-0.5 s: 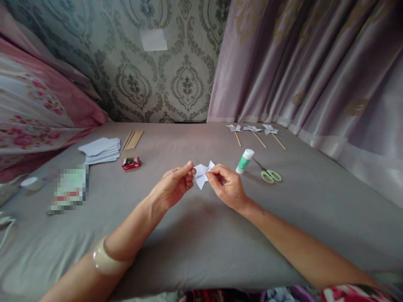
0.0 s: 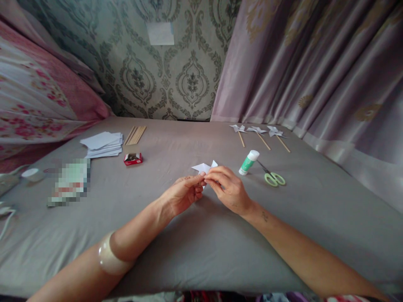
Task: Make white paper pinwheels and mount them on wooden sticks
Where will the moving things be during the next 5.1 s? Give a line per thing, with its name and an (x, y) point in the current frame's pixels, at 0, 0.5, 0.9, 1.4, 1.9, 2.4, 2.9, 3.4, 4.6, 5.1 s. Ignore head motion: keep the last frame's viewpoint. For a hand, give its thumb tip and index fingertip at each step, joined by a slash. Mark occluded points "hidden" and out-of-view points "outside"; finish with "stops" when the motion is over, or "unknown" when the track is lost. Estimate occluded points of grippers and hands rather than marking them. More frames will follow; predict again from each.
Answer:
white paper pinwheel: (207, 169) (207, 169) (210, 173) (215, 169) (213, 164) (213, 165) (215, 164) stops
small metal thumbtack: (205, 175) (211, 171) (223, 160) (223, 159) (216, 167) (215, 167) (217, 167) (217, 167) hidden hidden
left hand: (207, 174)/(204, 180) (202, 172)/(200, 179) (203, 172)/(199, 176) (209, 167)/(203, 169) (209, 163)/(199, 160) (211, 164)/(204, 162) (216, 167)/(211, 163) (219, 167)/(216, 164) (219, 172)/(218, 166) (218, 172)/(216, 168)
right hand: (209, 179)/(204, 181) (213, 172)/(213, 174) (223, 161)/(223, 160) (224, 161)/(223, 160) (219, 168)/(217, 169) stops

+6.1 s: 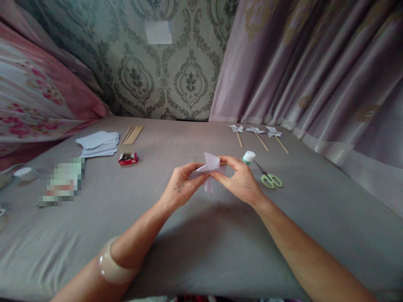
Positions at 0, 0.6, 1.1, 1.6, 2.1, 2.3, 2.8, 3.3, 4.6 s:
left hand: (211, 176)/(211, 171) (210, 177)/(211, 173) (209, 177)/(211, 174) (206, 177)/(209, 174) (205, 177)/(207, 176) (205, 178)/(207, 177) (204, 179)/(207, 178) (205, 179)/(207, 180) (209, 176)/(208, 175)
right hand: (211, 173)/(213, 162) (210, 173)/(212, 175) (208, 174)/(213, 177) (207, 175)/(210, 178) (207, 175)/(209, 178) (206, 175)/(209, 178) (207, 176)/(211, 180) (207, 177)/(211, 181) (210, 174)/(210, 177)

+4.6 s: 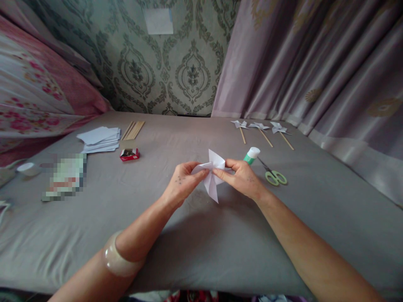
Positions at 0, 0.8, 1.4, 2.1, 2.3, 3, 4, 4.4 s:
white paper pinwheel: (212, 170) (211, 172) (211, 173) (212, 168) (210, 167) (197, 159) (201, 160) (202, 160)
small metal thumbtack: (212, 170) hidden hidden (212, 168) (211, 166) (197, 158) (202, 160) (204, 159)
left hand: (212, 172)/(211, 172) (213, 173)/(212, 173) (212, 174)/(212, 174) (210, 167)/(210, 169) (209, 163)/(210, 168) (195, 152)/(197, 159) (134, 124)/(136, 132) (111, 125)/(113, 127)
right hand: (213, 171)/(213, 173) (211, 171)/(212, 174) (211, 171)/(210, 172) (214, 167)/(210, 169) (214, 166)/(209, 168) (202, 154)/(199, 159) (207, 157)/(205, 159) (212, 155)/(207, 158)

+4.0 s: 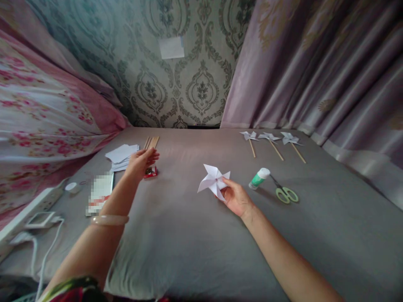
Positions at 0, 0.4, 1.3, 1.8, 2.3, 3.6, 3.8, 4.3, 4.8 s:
white paper pinwheel: (215, 180) (216, 179) (216, 181) (216, 181) (216, 181) (230, 152) (239, 143) (235, 147) (238, 149)
thin wooden stick: hidden hidden hidden hidden hidden (200, 165) (201, 163) (213, 145) (218, 145)
left hand: (155, 148)/(156, 153) (134, 146)/(136, 148) (157, 142)/(154, 141) (162, 141)/(159, 141) (172, 135)/(169, 134) (208, 146)/(207, 140) (210, 143)/(209, 132) (220, 146)/(217, 140) (221, 145)/(223, 138)
right hand: (220, 178)/(219, 179) (225, 174)/(220, 176) (218, 182)/(217, 181) (218, 181)/(215, 179) (217, 181)/(215, 180) (234, 154)/(232, 151) (242, 140)/(237, 139) (233, 137)/(230, 146) (236, 141)/(231, 146)

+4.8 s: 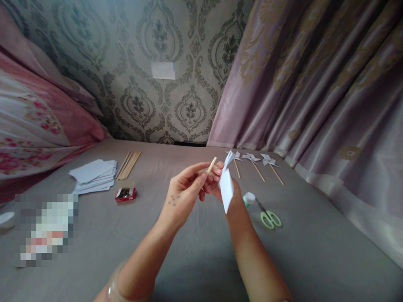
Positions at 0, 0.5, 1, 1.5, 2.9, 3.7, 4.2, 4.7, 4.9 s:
white paper pinwheel: (227, 178) (229, 177) (227, 177) (227, 176) (221, 175) (207, 169) (205, 175) stops
thin wooden stick: (207, 174) (213, 178) (213, 178) (214, 178) hidden (199, 197) (202, 194) (200, 198) (198, 197)
left hand: (211, 175)/(213, 166) (217, 180)/(219, 171) (218, 180)/(219, 172) (219, 180)/(220, 172) (218, 180)/(218, 173) (204, 174)/(206, 175) (206, 179)/(206, 174) stops
right hand: (225, 171)/(220, 173) (223, 166)/(222, 174) (221, 170)/(219, 174) (218, 167)/(216, 174) (222, 169)/(218, 169) (207, 168)/(207, 168) (205, 176)/(202, 177) (205, 174)/(203, 173) (204, 174)/(204, 173)

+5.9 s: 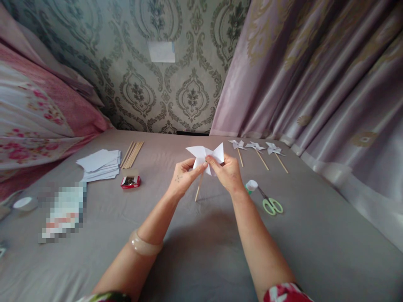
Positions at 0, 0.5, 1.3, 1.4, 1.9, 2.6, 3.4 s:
white paper pinwheel: (206, 158) (221, 155) (192, 149) (191, 150) (199, 151) (206, 154) (211, 159)
small metal thumbtack: hidden (221, 154) (192, 149) (193, 150) (199, 152) (206, 155) (212, 159)
thin wooden stick: (200, 182) (210, 176) (190, 175) (190, 176) (193, 178) (197, 179) (200, 180)
left hand: (209, 165)/(208, 162) (210, 188)/(209, 186) (194, 185)/(194, 183) (195, 185)/(194, 183) (198, 187)/(197, 185) (199, 189)/(199, 187) (199, 190)/(200, 189)
right hand: (207, 156)/(207, 158) (223, 149)/(221, 153) (207, 175)/(198, 169) (204, 176)/(195, 175) (210, 183)/(200, 183) (223, 161)/(219, 146) (228, 162)/(226, 141)

